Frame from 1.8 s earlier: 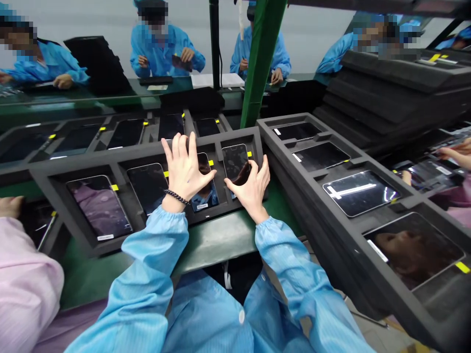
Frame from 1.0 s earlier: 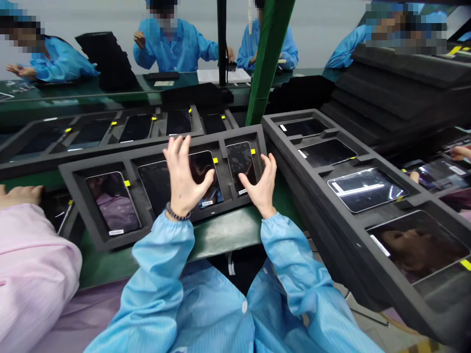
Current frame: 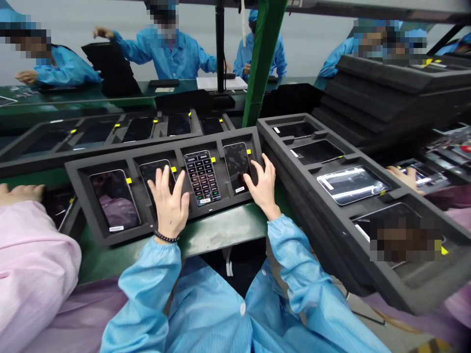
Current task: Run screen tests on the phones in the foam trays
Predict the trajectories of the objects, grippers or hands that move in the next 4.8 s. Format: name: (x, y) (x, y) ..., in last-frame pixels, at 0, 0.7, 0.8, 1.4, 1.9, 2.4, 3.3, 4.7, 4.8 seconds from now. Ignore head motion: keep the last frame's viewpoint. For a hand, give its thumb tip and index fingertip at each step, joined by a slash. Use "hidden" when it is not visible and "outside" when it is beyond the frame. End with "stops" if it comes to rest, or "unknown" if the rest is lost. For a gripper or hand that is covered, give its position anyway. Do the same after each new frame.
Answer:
dark foam tray holding four phones: (177, 183) (177, 183) (177, 183) (177, 183) (177, 184) (165, 180) stops
left hand: (188, 192)/(184, 171) (184, 210)/(180, 195) (182, 211)/(179, 196) (178, 211)/(177, 198) (181, 223)/(180, 224) (167, 221)/(170, 218) (174, 180)/(181, 166) (176, 178)/(176, 159) (176, 179)/(175, 160)
right hand: (245, 173)/(250, 161) (231, 175)/(248, 158) (235, 176)/(251, 157) (246, 174)/(244, 159) (262, 163)/(253, 172) (253, 169)/(246, 172) (246, 160)/(235, 158) (220, 164)/(217, 150) (219, 164)/(216, 150)

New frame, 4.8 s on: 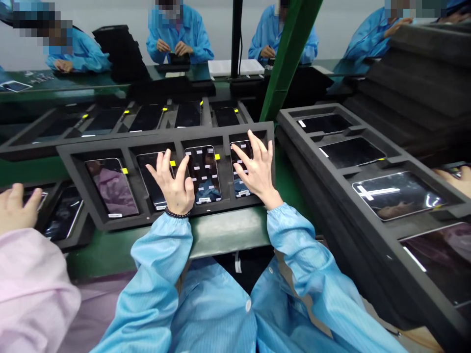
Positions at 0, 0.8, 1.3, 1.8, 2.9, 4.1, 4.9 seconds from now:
left hand: (189, 178)/(188, 156) (194, 174)/(189, 153) (210, 169)/(205, 148) (197, 191)/(193, 167) (198, 191)/(196, 171) (192, 205)/(194, 187) unknown
right hand: (235, 163)/(232, 146) (253, 162)/(256, 143) (254, 161)/(256, 144) (257, 171)/(254, 156) (242, 176)/(238, 162) (256, 180)/(251, 170) (214, 190)/(206, 177)

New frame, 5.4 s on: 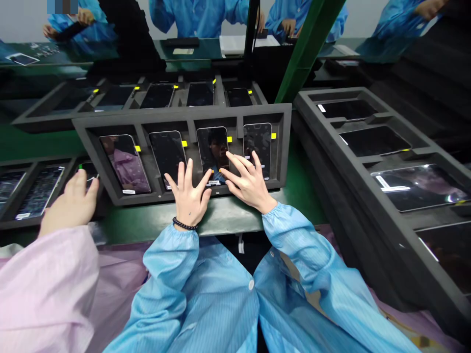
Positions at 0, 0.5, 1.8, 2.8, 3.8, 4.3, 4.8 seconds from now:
left hand: (210, 189)/(211, 171) (195, 205)/(196, 184) (250, 178)/(253, 159) (236, 195)/(242, 179) (217, 189)/(222, 171) (190, 158)/(191, 139) (191, 161)/(193, 142)
right hand: (228, 181)/(221, 173) (232, 190)/(226, 187) (269, 180)/(263, 167) (273, 187)/(265, 183) (269, 182)/(257, 181) (250, 142)/(246, 131) (252, 141)/(248, 132)

